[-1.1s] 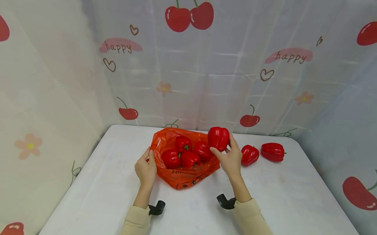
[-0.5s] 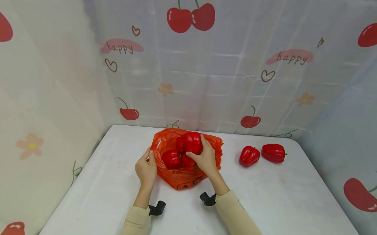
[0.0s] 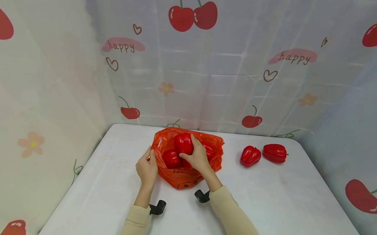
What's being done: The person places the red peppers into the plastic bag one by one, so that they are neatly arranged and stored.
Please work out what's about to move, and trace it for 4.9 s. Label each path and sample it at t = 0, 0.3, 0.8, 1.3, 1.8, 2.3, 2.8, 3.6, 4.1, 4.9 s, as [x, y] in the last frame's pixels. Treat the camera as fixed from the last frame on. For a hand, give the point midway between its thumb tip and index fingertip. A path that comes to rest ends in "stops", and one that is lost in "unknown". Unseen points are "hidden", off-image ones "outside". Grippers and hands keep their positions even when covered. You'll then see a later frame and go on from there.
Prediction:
red bell pepper: [250, 156] [250, 156] [250, 156] [250, 156] [250, 156] [250, 156] [250, 156] [251, 155] [251, 155] [237, 144]
right hand: [187, 143] [186, 144] [189, 144] [200, 145] [223, 143] [249, 144] [258, 151] [256, 156] [257, 156] [242, 146]

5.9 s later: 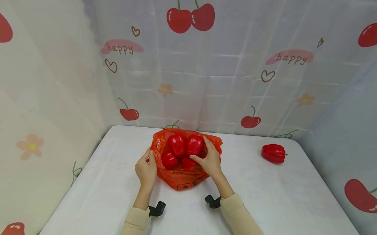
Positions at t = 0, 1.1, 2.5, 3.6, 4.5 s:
right hand: [199, 145] [196, 146] [277, 139] [281, 152] [276, 149]

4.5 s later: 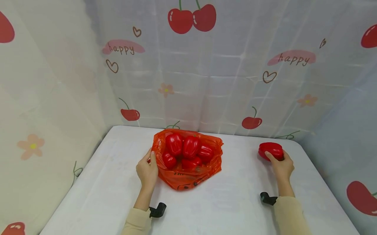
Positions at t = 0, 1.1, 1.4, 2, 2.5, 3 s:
red bell pepper: [271, 151] [200, 152] [190, 153] [179, 159] stops
right hand: [278, 150] [205, 152] [194, 152] [183, 157] stops

